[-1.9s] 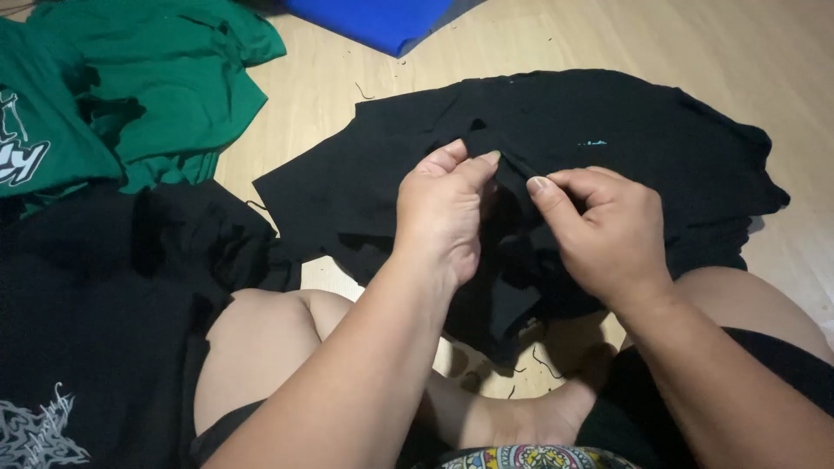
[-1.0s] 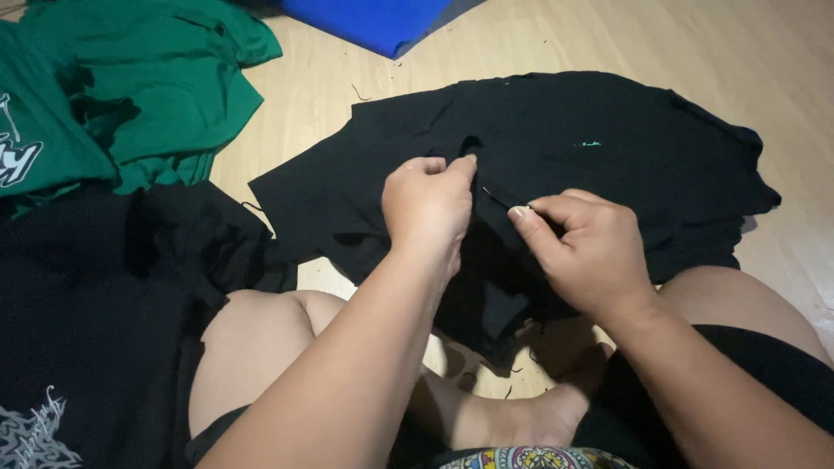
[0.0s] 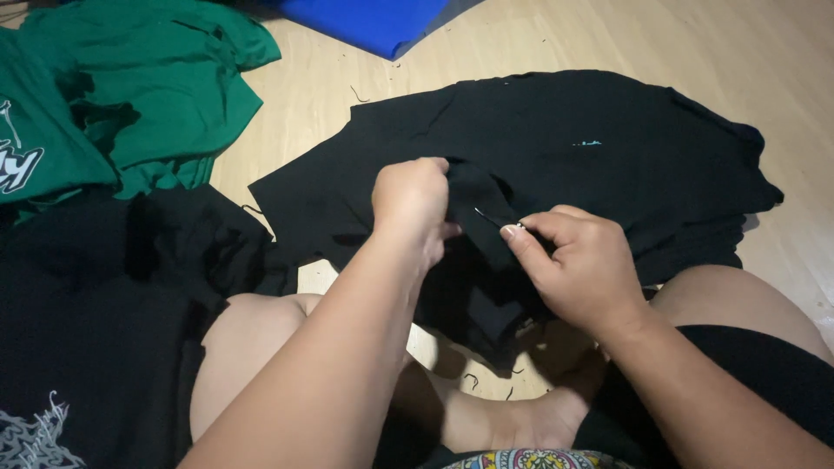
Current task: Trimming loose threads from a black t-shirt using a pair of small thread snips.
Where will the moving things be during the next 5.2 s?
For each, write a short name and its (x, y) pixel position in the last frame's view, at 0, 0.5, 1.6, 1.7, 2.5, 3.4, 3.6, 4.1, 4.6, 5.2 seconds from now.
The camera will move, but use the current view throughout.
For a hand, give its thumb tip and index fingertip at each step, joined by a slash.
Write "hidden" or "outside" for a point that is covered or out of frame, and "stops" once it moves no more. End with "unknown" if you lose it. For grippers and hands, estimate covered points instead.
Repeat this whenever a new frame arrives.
small black thread snips: (500, 223) (538, 169) (535, 178) (535, 177) (577, 170) (543, 180) stops
left hand: (438, 158)/(426, 172) (433, 110)/(459, 114) (490, 154)/(471, 133) (494, 155)/(472, 136) (504, 162)/(472, 135) (510, 178)/(478, 141) (510, 180)/(481, 143) (503, 179)/(478, 147) (502, 168)/(493, 151) (507, 169)/(493, 152)
right hand: (515, 229)/(519, 229) (546, 174)/(551, 175) (548, 184)/(551, 188) (546, 186)/(549, 190) (593, 190)/(584, 189) (559, 195)/(551, 199) stops

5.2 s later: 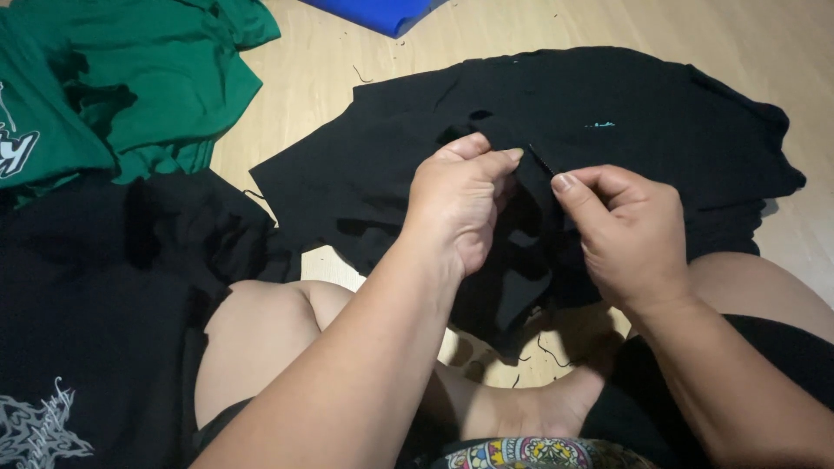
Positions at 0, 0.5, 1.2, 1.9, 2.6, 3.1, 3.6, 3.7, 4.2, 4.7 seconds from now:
small black thread snips: (546, 168) (550, 164) (537, 183) (534, 181) (541, 175) (546, 166) (547, 174) (546, 175) (528, 193) (536, 185)
left hand: (512, 156)/(497, 139) (512, 155)/(498, 136) (500, 143)/(471, 160) (503, 167)/(492, 159) (512, 159)/(497, 144) (516, 160)/(495, 146) (511, 161)/(506, 145) (510, 164)/(510, 147) (493, 142)/(481, 160) (502, 160)/(498, 158)
right hand: (564, 186)/(553, 189) (566, 187)/(557, 193) (552, 199)/(544, 200) (557, 197)/(545, 202) (558, 185)/(551, 188) (565, 181)/(551, 189) (563, 191)/(554, 198) (565, 188)/(553, 195) (543, 209)/(537, 211) (551, 198)/(545, 199)

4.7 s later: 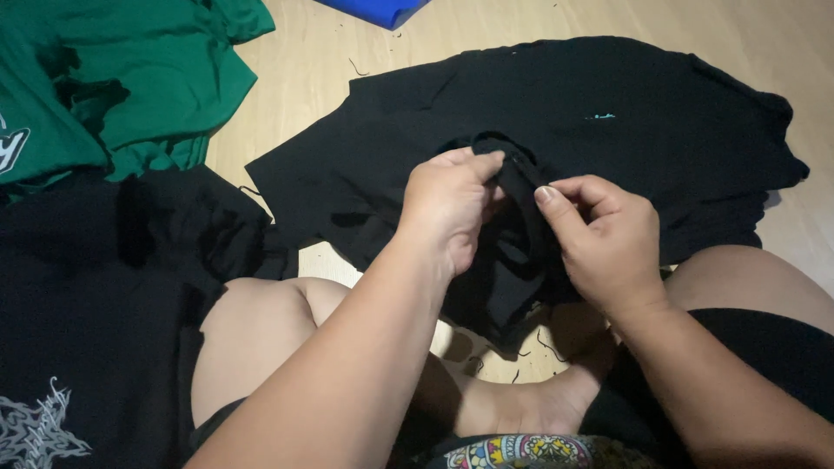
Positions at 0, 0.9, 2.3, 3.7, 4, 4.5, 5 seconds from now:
small black thread snips: (533, 180) (534, 178) (553, 193) (592, 170) (571, 194) (570, 160) (531, 172)
left hand: (499, 155)/(495, 152) (511, 189)/(507, 155) (481, 157)/(473, 130) (482, 134)/(491, 149) (511, 162)/(498, 187) (459, 116)/(458, 154) (474, 160)/(458, 161)
right hand: (549, 193)/(542, 194) (553, 191)/(546, 191) (525, 196)/(518, 204) (563, 165)/(565, 167) (548, 191)/(544, 198) (541, 157)/(538, 157) (519, 185)/(515, 182)

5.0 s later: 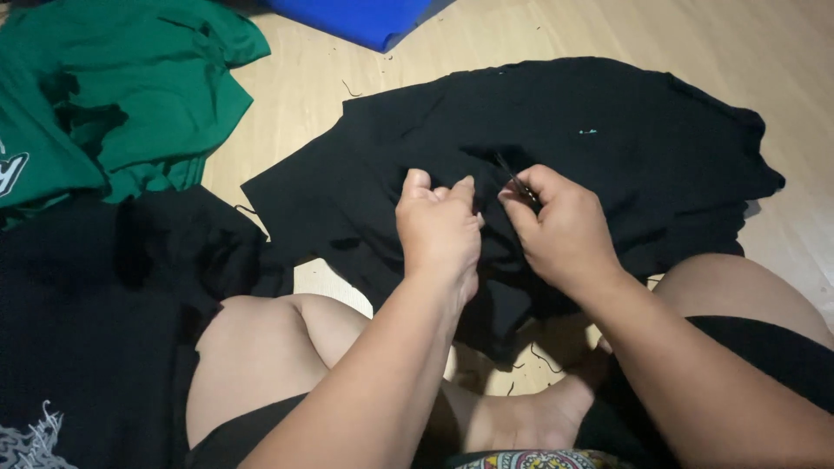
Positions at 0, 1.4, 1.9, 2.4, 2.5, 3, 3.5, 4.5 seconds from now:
small black thread snips: (521, 188) (536, 205) (533, 184) (528, 183) (529, 181) (526, 168) (525, 173) (527, 187)
left hand: (466, 177)/(450, 178) (473, 157)/(469, 150) (477, 153)/(471, 147) (471, 139)/(465, 135) (473, 144)/(471, 142) (486, 153)/(482, 144) (495, 161)/(475, 145) (493, 160)/(455, 152)
right hand: (510, 201)/(507, 198) (534, 224)/(527, 193) (546, 210)/(546, 186) (543, 209)/(546, 190) (543, 205)/(543, 186) (539, 192)/(537, 181) (541, 197)/(540, 185) (542, 201)/(539, 196)

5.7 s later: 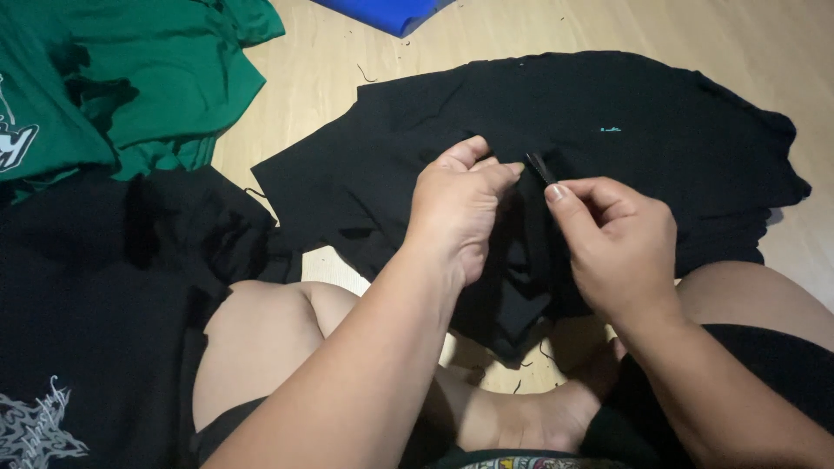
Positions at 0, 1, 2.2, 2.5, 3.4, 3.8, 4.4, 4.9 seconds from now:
small black thread snips: (543, 173) (539, 167) (553, 163) (529, 180) (534, 179) (534, 180) (528, 199) (553, 164)
left hand: (518, 167)/(474, 140) (500, 147)/(469, 137) (501, 162)/(473, 145) (506, 177)/(459, 142) (498, 166)/(489, 149) (514, 168)/(492, 142) (491, 137)/(469, 150) (496, 123)/(501, 121)
right hand: (562, 194)/(551, 194) (548, 190)/(545, 178) (565, 184)/(550, 186) (546, 201)/(541, 202) (544, 199)/(544, 193) (547, 198)/(540, 196) (540, 206)/(533, 204) (563, 190)/(566, 183)

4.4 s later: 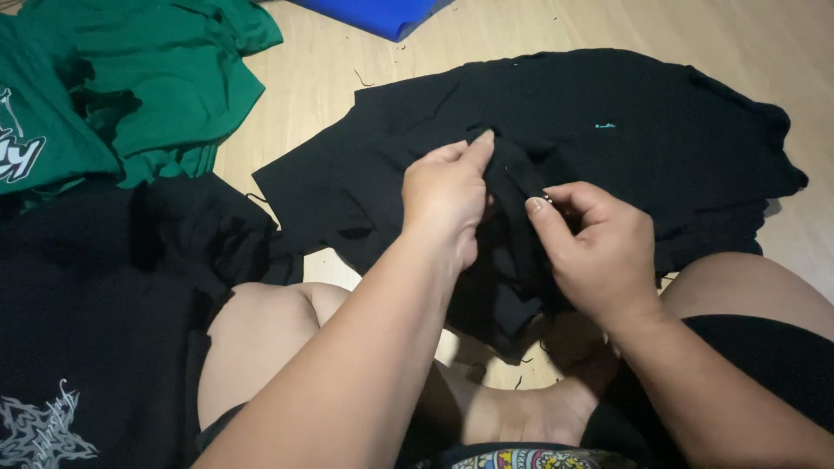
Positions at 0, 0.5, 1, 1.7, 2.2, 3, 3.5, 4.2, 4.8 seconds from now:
small black thread snips: (529, 195) (553, 160) (555, 152) (553, 159) (544, 161) (545, 166) (550, 152) (549, 168) (554, 155)
left hand: (491, 135)/(470, 148) (496, 121)/(501, 119) (511, 124)/(507, 117) (512, 131)/(511, 124) (508, 140)/(521, 147) (484, 116)/(483, 118) (503, 125)/(510, 131) (500, 122)/(495, 124) (511, 123)/(507, 123)
right hand: (541, 202)/(534, 200) (563, 186)/(566, 178) (571, 175)/(567, 170) (569, 182)/(563, 179) (562, 187)/(558, 188) (563, 192)/(561, 187) (565, 178)/(564, 170) (570, 190)/(565, 186) (570, 177)/(564, 171)

